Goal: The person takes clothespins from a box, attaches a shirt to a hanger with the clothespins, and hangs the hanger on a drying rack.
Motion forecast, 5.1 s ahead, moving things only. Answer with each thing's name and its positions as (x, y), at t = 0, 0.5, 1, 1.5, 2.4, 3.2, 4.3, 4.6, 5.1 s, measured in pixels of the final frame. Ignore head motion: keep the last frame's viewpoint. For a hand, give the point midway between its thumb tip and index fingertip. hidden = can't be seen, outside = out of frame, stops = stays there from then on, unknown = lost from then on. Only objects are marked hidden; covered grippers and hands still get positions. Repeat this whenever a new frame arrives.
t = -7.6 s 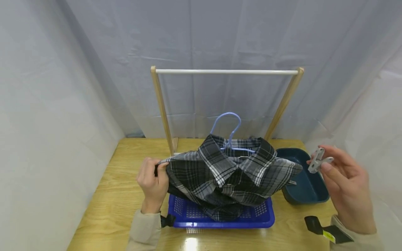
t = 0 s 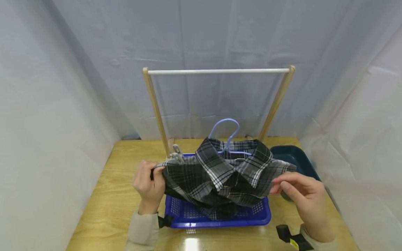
gray clothespin: hidden (288, 180) (288, 180) (288, 180) (288, 180) (287, 180) (290, 174) (291, 167) (292, 161)
right hand: (271, 180) (296, 175) (293, 165) (284, 171) (281, 179) (279, 179) (282, 172) (285, 166) (285, 160)

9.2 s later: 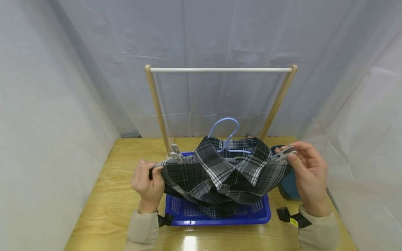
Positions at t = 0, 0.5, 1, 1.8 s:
right hand: (281, 148) (280, 148) (275, 155) (276, 163)

